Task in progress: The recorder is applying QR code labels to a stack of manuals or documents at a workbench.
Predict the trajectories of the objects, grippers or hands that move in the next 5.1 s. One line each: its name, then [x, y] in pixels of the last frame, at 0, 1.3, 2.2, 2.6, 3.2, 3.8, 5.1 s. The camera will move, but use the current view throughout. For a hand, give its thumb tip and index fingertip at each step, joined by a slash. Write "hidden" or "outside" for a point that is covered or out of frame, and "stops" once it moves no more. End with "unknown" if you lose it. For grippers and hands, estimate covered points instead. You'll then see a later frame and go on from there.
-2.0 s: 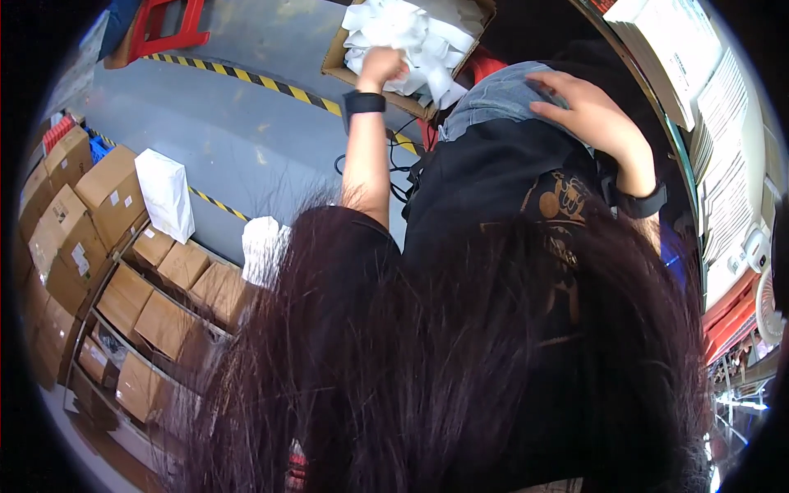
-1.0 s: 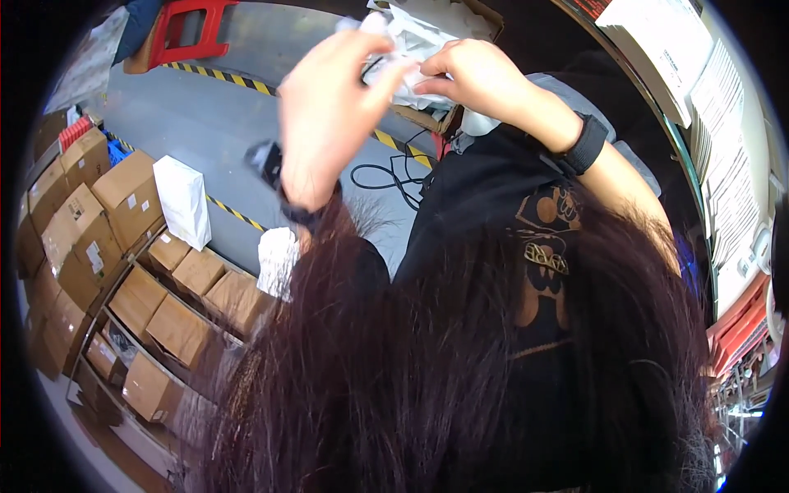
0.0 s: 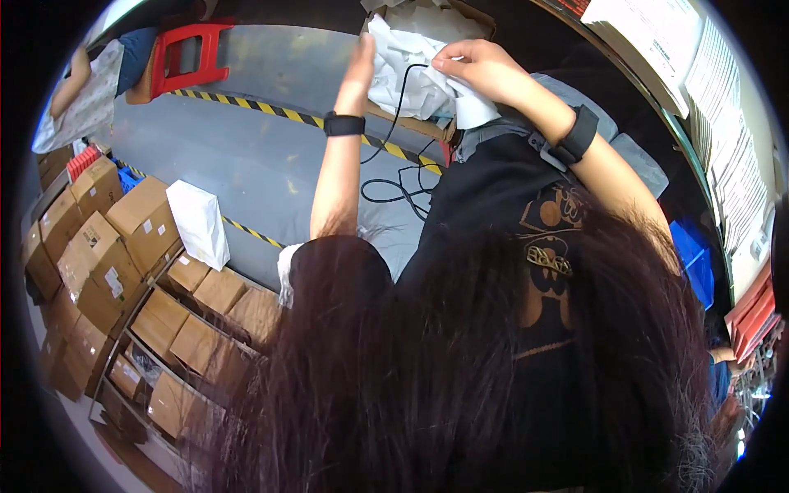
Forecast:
white label backing paper strips: [425, 76] [390, 82] [387, 61] [390, 55] [383, 36] [470, 55] [470, 55]
left hand: [357, 40]/[370, 47] [351, 120]/[340, 125] outside [443, 76]/[445, 76] [444, 59]/[433, 53] [441, 55]/[437, 47] [706, 174]/[730, 110]
right hand: [433, 65]/[433, 62] [454, 8]/[458, 10] [605, 128]/[598, 100] [625, 117]/[613, 94] [616, 129]/[605, 107] [641, 207]/[652, 183] [751, 290]/[774, 257]

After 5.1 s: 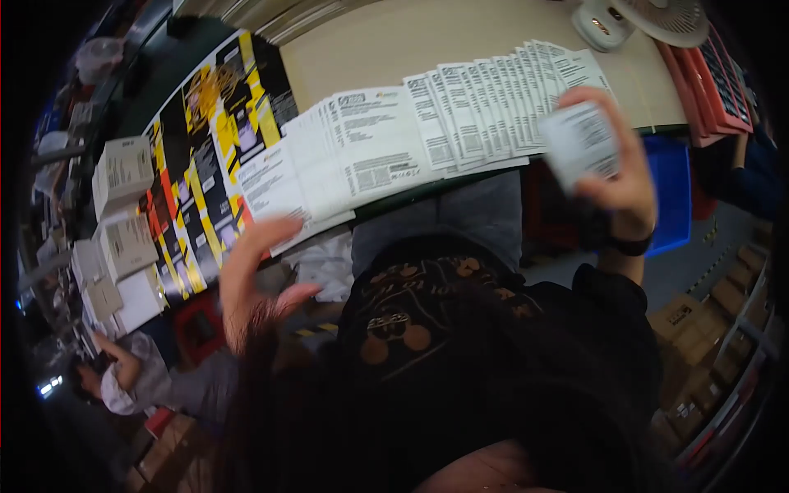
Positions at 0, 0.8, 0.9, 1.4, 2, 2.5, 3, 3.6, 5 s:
roll of QR code labels: [582, 145] [396, 201] [406, 202] [535, 150] [532, 180] [428, 248] [430, 278] [440, 256] [487, 204]
left hand: [323, 287]/[293, 227] [410, 225]/[374, 163] [414, 231]/[378, 164] [343, 308]/[323, 277] [301, 284]/[291, 278] [386, 292]/[381, 217] [407, 280]/[403, 263] [403, 276]/[390, 270] [300, 312]/[296, 313]
right hand: [573, 179]/[562, 92] [406, 230]/[391, 157] [414, 233]/[405, 147] [527, 198]/[513, 87] [540, 197]/[500, 136] [426, 270]/[408, 214] [438, 304]/[411, 250] [441, 271]/[418, 216] [493, 216]/[455, 161]

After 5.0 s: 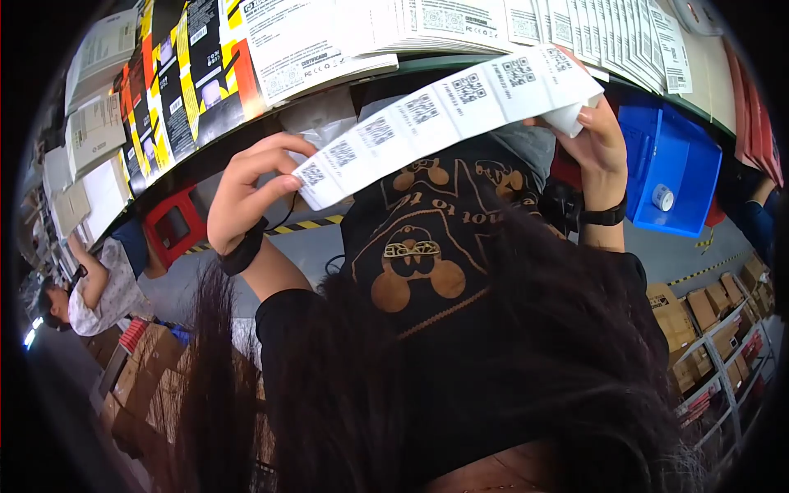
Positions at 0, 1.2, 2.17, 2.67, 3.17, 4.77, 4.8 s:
roll of QR code labels: [570, 99] [629, 124] [608, 111] [635, 99] hidden [740, 140] [751, 153]
left hand: [298, 185]/[292, 186] [222, 199]/[223, 201] [338, 146]/[351, 86] [379, 159]/[384, 155] [305, 158]/[297, 144] [380, 142]/[369, 140] [354, 147]/[346, 146]
right hand: [582, 112]/[537, 45] [632, 138]/[636, 88] [620, 158]/[648, 78] [645, 139]/[659, 43] unknown

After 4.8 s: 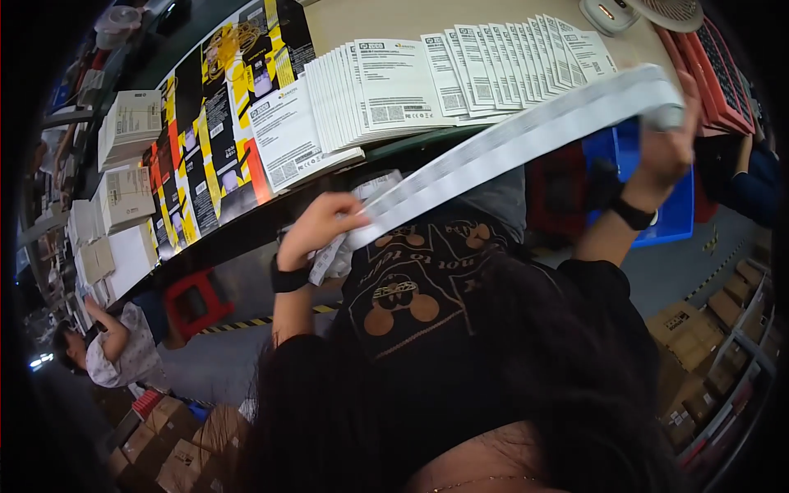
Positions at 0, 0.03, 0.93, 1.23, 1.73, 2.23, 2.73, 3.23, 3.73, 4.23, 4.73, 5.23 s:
roll of QR code labels: [662, 104] [683, 109] [587, 119] [624, 123] [511, 150] [561, 130] [586, 116] [477, 153] [579, 111] [477, 157] [468, 175] [465, 165]
left hand: [364, 221]/[356, 221] [346, 228]/[339, 228] [377, 201]/[363, 205] [311, 217]/[299, 214] [422, 186]/[413, 188] [350, 199]/[342, 180] [364, 207]/[353, 211] [416, 192]/[413, 160] [322, 223]/[311, 221] [429, 195]/[427, 151] [464, 181]/[441, 188] [451, 165]/[425, 178]
right hand: [671, 134]/[673, 76] [698, 134]/[699, 87] [596, 137]/[610, 81] [635, 142]/[652, 97] [524, 180]/[513, 114] [578, 149]/[596, 90] [597, 139]/[616, 78] [501, 182]/[483, 109] [584, 134]/[606, 75] [504, 186]/[494, 113] [491, 197]/[465, 136] [482, 184]/[451, 127]

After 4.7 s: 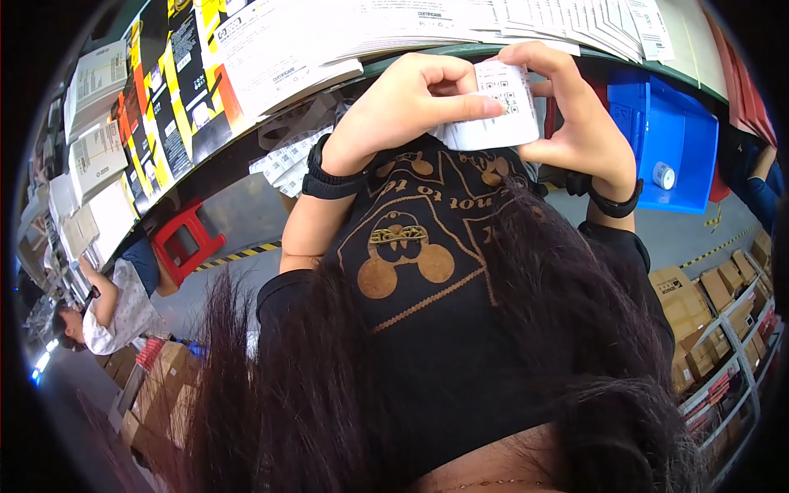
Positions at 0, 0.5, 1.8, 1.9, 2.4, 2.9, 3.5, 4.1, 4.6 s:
roll of QR code labels: [505, 105] [506, 93] [493, 89] [493, 92] [505, 69] [708, 91] [683, 26] [689, 29] [689, 29]
long strip of QR code labels: hidden hidden hidden hidden [462, 112] [431, 127] [378, 108] [416, 68] [429, 74]
left hand: [495, 111]/[463, 114] [483, 88]/[446, 102] [484, 95]/[469, 93] [484, 98]/[471, 98] [485, 100]/[469, 97] [433, 115]/[429, 107] [376, 91]/[381, 96] [404, 46]/[415, 65] [435, 79]/[438, 71]
right hand: [523, 134]/[503, 56] [522, 119]/[488, 42] [499, 76]/[484, 62] [500, 78]/[486, 66] [516, 64]/[503, 55] [713, 90]/[711, 76] unknown

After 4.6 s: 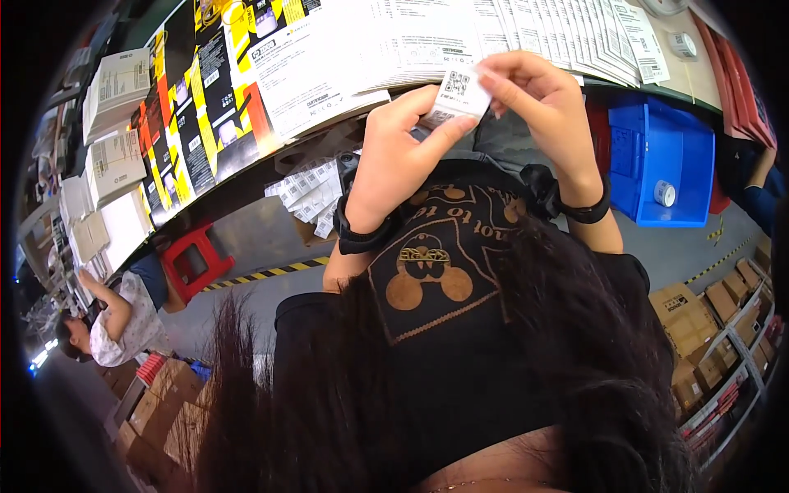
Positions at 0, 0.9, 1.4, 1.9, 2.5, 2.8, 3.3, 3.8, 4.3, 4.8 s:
long strip of QR code labels: [454, 105] [408, 97] [413, 95] [438, 109] [425, 114] [428, 115] [425, 114] [423, 108] [409, 110] [399, 68]
single QR code label: [461, 89] [504, 39] [463, 55] [504, 21] [449, 28] [446, 26] [446, 28] [449, 24] [461, 17] [477, 8]
white printed manual: [438, 30] [438, 30] [438, 30] [438, 30] [438, 30] [438, 30] [438, 30] [430, 22] [439, 7] [478, 2]
left hand: [460, 110]/[461, 102] [396, 92]/[425, 79] [374, 72]/[421, 60] [422, 125]/[416, 107] [415, 134]/[405, 123] [418, 132]/[404, 131] [417, 133]/[402, 129] [415, 126]/[399, 117] [400, 123]/[386, 116] [403, 79]/[388, 75]
right hand: [480, 100]/[470, 82] [504, 54]/[505, 17] [478, 73]/[479, 27] [511, 21]/[512, 22] [459, 28]/[462, 29] [455, 27]/[458, 29] [436, 43]/[469, 38] [466, 21]/[485, 17] [429, 91]/[419, 27] [431, 94]/[424, 34]

